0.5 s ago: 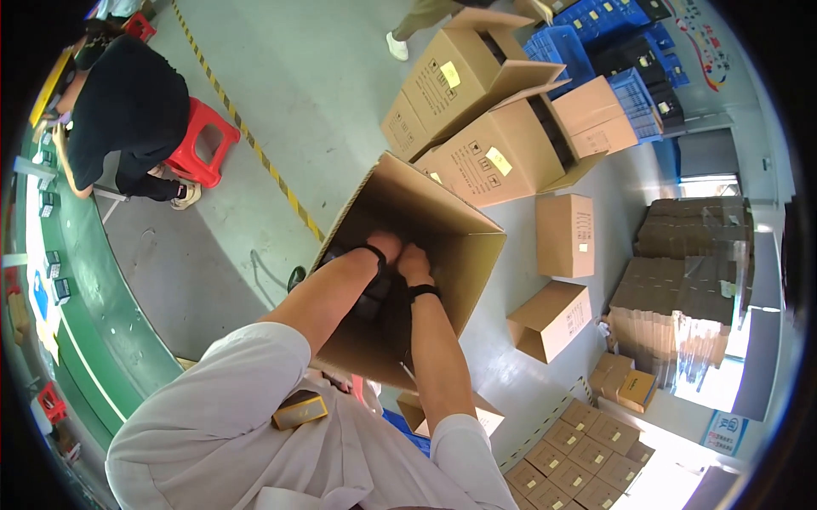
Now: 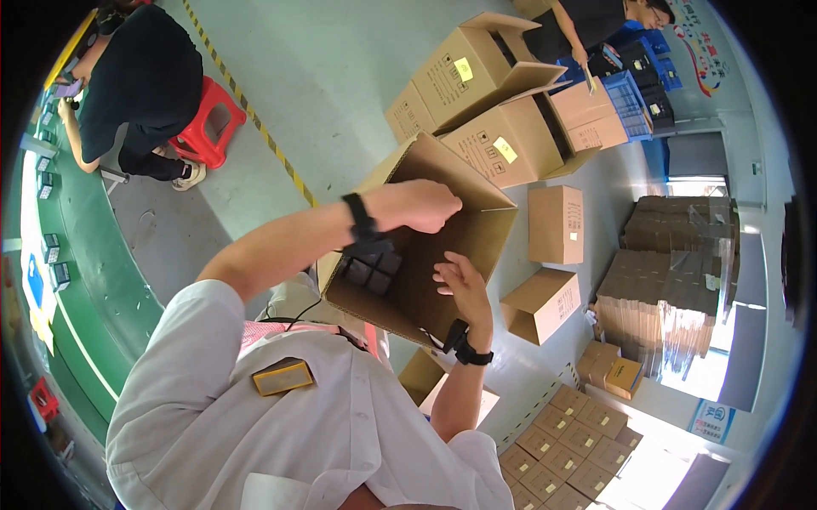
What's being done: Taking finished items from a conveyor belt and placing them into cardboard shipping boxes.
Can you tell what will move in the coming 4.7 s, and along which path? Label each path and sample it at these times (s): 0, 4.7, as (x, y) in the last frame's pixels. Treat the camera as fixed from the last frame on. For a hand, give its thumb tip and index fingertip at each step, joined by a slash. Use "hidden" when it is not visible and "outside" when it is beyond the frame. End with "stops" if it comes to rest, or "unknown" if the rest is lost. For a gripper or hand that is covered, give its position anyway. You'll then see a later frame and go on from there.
left hand: (433, 219)/(444, 213) (497, 335)/(496, 335)
right hand: (446, 269)/(446, 257) (474, 214)/(471, 197)

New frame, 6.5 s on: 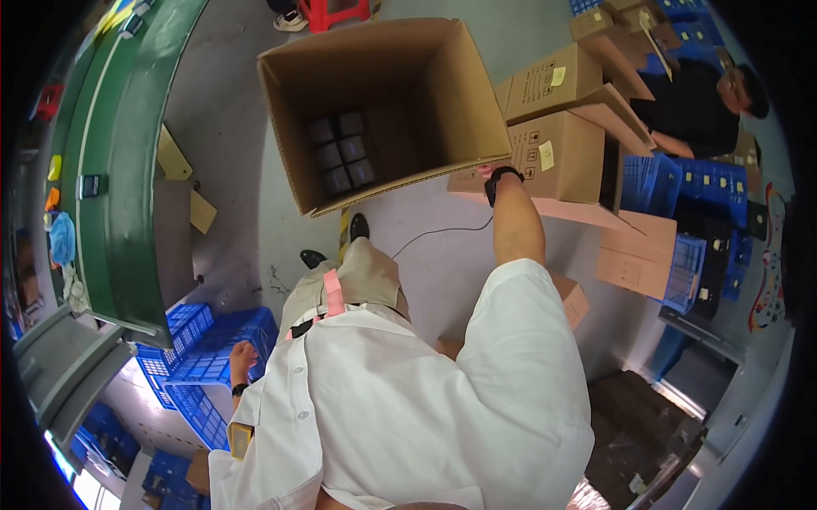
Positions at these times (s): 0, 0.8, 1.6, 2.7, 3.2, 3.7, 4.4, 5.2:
small blue product box: (92, 186) (92, 186) (92, 186) (92, 186) (92, 186) (92, 186) (92, 186) (85, 204)
left hand: (247, 344)/(251, 344) (254, 333)/(254, 342) (233, 279)/(234, 277) (217, 276)/(218, 275) (215, 328)/(215, 328) (220, 278)/(215, 273) (115, 226)/(105, 222) (106, 225)/(86, 218)
right hand: (478, 155)/(477, 162) (484, 159)/(482, 154) (378, 291)/(378, 290) (456, 179)/(468, 159) (453, 139)/(455, 130) (423, 265)/(425, 262) (290, 214)/(294, 216) (317, 171)/(323, 171)

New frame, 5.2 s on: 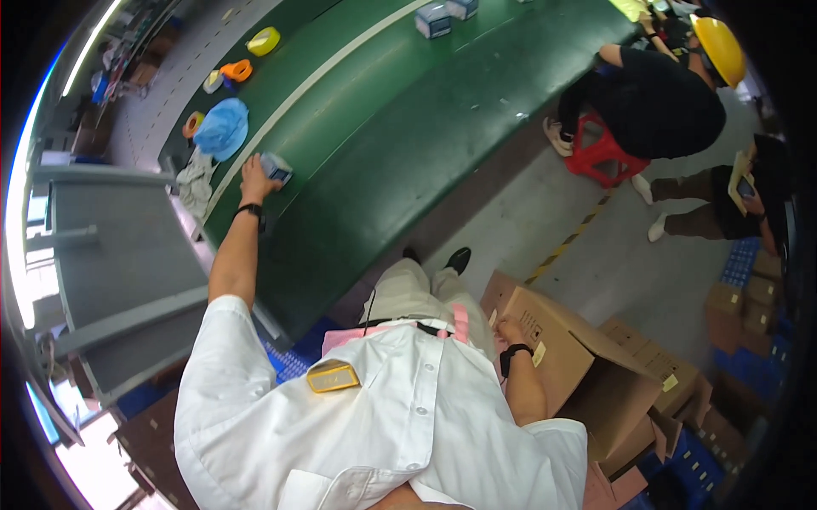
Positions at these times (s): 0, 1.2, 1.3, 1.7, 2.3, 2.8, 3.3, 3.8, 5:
small blue product box: (274, 170) (432, 15) (440, 7) outside (473, 87) (483, 128) (650, 336) (629, 435) (616, 376)
small blue product box: (433, 20) (433, 20) (433, 20) (436, 15) (443, 125) (453, 138) (629, 312) (617, 447) (596, 376)
small blue product box: (462, 5) (460, 4) (455, 5) (439, 22) (463, 133) (470, 146) (622, 323) (606, 469) (585, 386)
left hand: (276, 188)/(256, 157) (381, 58)/(369, 33) (387, 54)/(376, 28) (400, 53)/(387, 26) (404, 164)/(403, 119) (399, 154)/(412, 116) (532, 210)/(598, 196) (615, 395)/(645, 418) (595, 350)/(605, 364)
right hand: (498, 322)/(499, 319) (464, 6)/outside (456, 9)/outside (435, 33)/(419, 14) (441, 157)/(431, 119) (434, 155)/(438, 129) (583, 273)/(614, 256) (599, 431)/(623, 439) (568, 375)/(586, 383)

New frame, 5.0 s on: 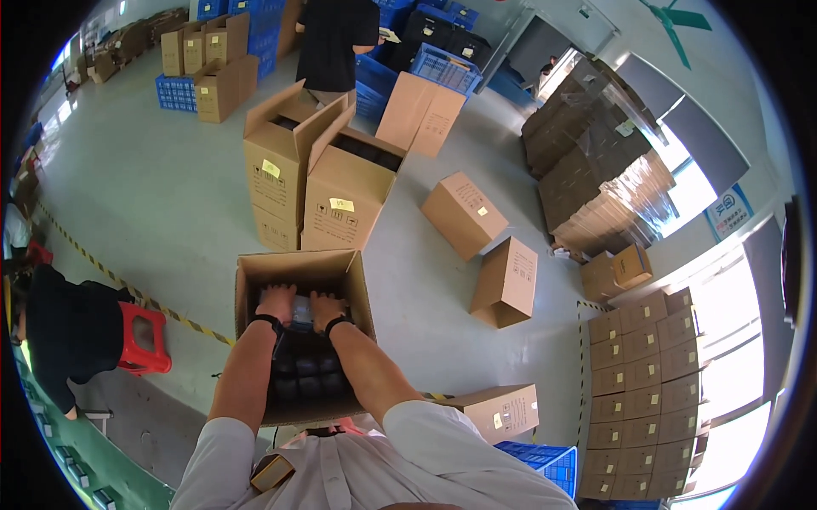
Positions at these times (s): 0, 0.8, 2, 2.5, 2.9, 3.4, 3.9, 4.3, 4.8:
small blue product box: (283, 311) (293, 332) hidden hidden hidden hidden hidden hidden hidden
left hand: (282, 323)/(289, 296) (294, 329)/(296, 310) (301, 310)/(300, 295) (210, 385)/(196, 362) (217, 381)/(213, 373) stops
right hand: (321, 328)/(318, 298) (320, 326)/(318, 315) (310, 327)/(319, 313) (396, 364)/(409, 335) (340, 353)/(345, 331) stops

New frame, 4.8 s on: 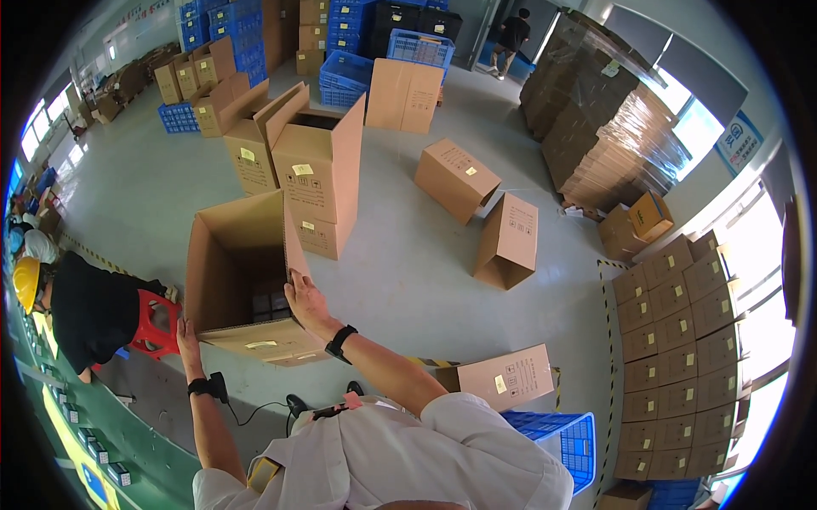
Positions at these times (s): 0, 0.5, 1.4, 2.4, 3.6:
left hand: (187, 321)/(190, 320) (185, 330)/(185, 326) (199, 307)/(196, 304) unknown
right hand: (288, 287)/(293, 270) (281, 291)/(285, 278) (302, 275)/(305, 262) stops

